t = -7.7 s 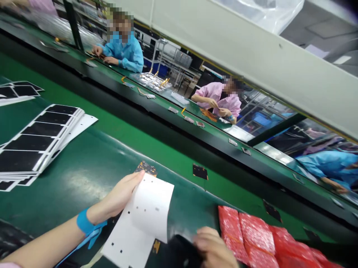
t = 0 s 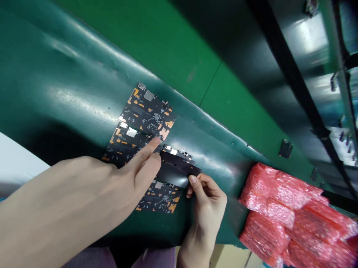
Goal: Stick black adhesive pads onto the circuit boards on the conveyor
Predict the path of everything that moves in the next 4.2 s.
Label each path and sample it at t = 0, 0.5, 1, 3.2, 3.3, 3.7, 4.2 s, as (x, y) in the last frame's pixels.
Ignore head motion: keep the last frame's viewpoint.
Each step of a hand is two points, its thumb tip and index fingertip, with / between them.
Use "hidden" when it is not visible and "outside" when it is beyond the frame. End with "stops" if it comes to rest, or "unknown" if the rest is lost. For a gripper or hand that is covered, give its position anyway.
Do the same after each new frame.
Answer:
white backing sheet: hidden hidden (27, 182) hidden (95, 244) hidden hidden
black adhesive pad: (177, 170) (177, 170) (176, 168) (254, 109) stops
right hand: (190, 175)/(190, 180) (190, 175)/(190, 180) (190, 175)/(190, 181) (219, 139)/(238, 101) (160, 213)/(192, 139) unknown

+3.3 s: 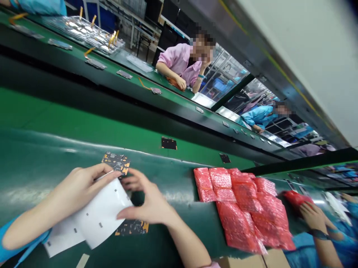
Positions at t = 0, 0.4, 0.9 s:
white backing sheet: (95, 216) (124, 221) (109, 213)
black adhesive pad: hidden (132, 196) (136, 210)
left hand: (119, 173)/(113, 182) (129, 189)/(131, 183) (134, 211)/(134, 182)
right hand: (124, 198)/(133, 164) (145, 203)/(134, 200) (144, 208)/(148, 210)

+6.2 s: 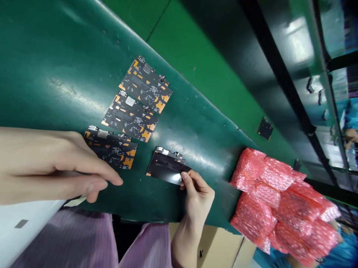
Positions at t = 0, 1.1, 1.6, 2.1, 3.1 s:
white backing sheet: hidden hidden (73, 203) (93, 226) outside
black and orange circuit board: (167, 159) hidden (171, 162) (234, 87) outside
black adhesive pad: (168, 169) hidden (179, 173) (240, 88) (357, 114)
right hand: (183, 171)/(181, 183) (217, 179)/(209, 176) (176, 190)/(189, 166) (221, 98)/(238, 74) (183, 232)/(192, 243)

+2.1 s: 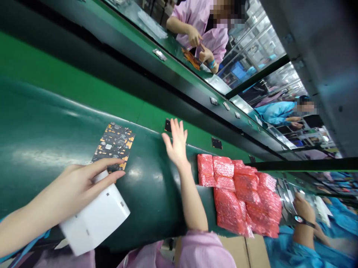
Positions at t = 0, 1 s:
white backing sheet: (95, 216) (110, 229)
black and orange circuit board: (168, 126) (179, 132)
black adhesive pad: (168, 127) (179, 133)
left hand: (120, 172)/(124, 165) (124, 205)/(136, 190)
right hand: (161, 133)/(167, 120) (144, 199)/(147, 199)

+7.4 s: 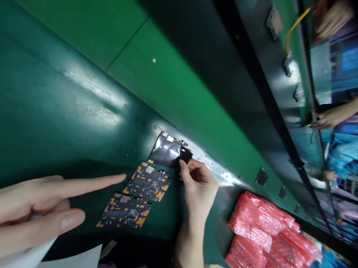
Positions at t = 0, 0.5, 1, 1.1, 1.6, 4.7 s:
black and orange circuit board: (169, 150) (168, 143) (203, 114) stops
black adhesive pad: (169, 153) (166, 142) (203, 114) stops
right hand: (183, 161)/(184, 167) (190, 162)/(214, 146) (206, 189)/(217, 141) unknown

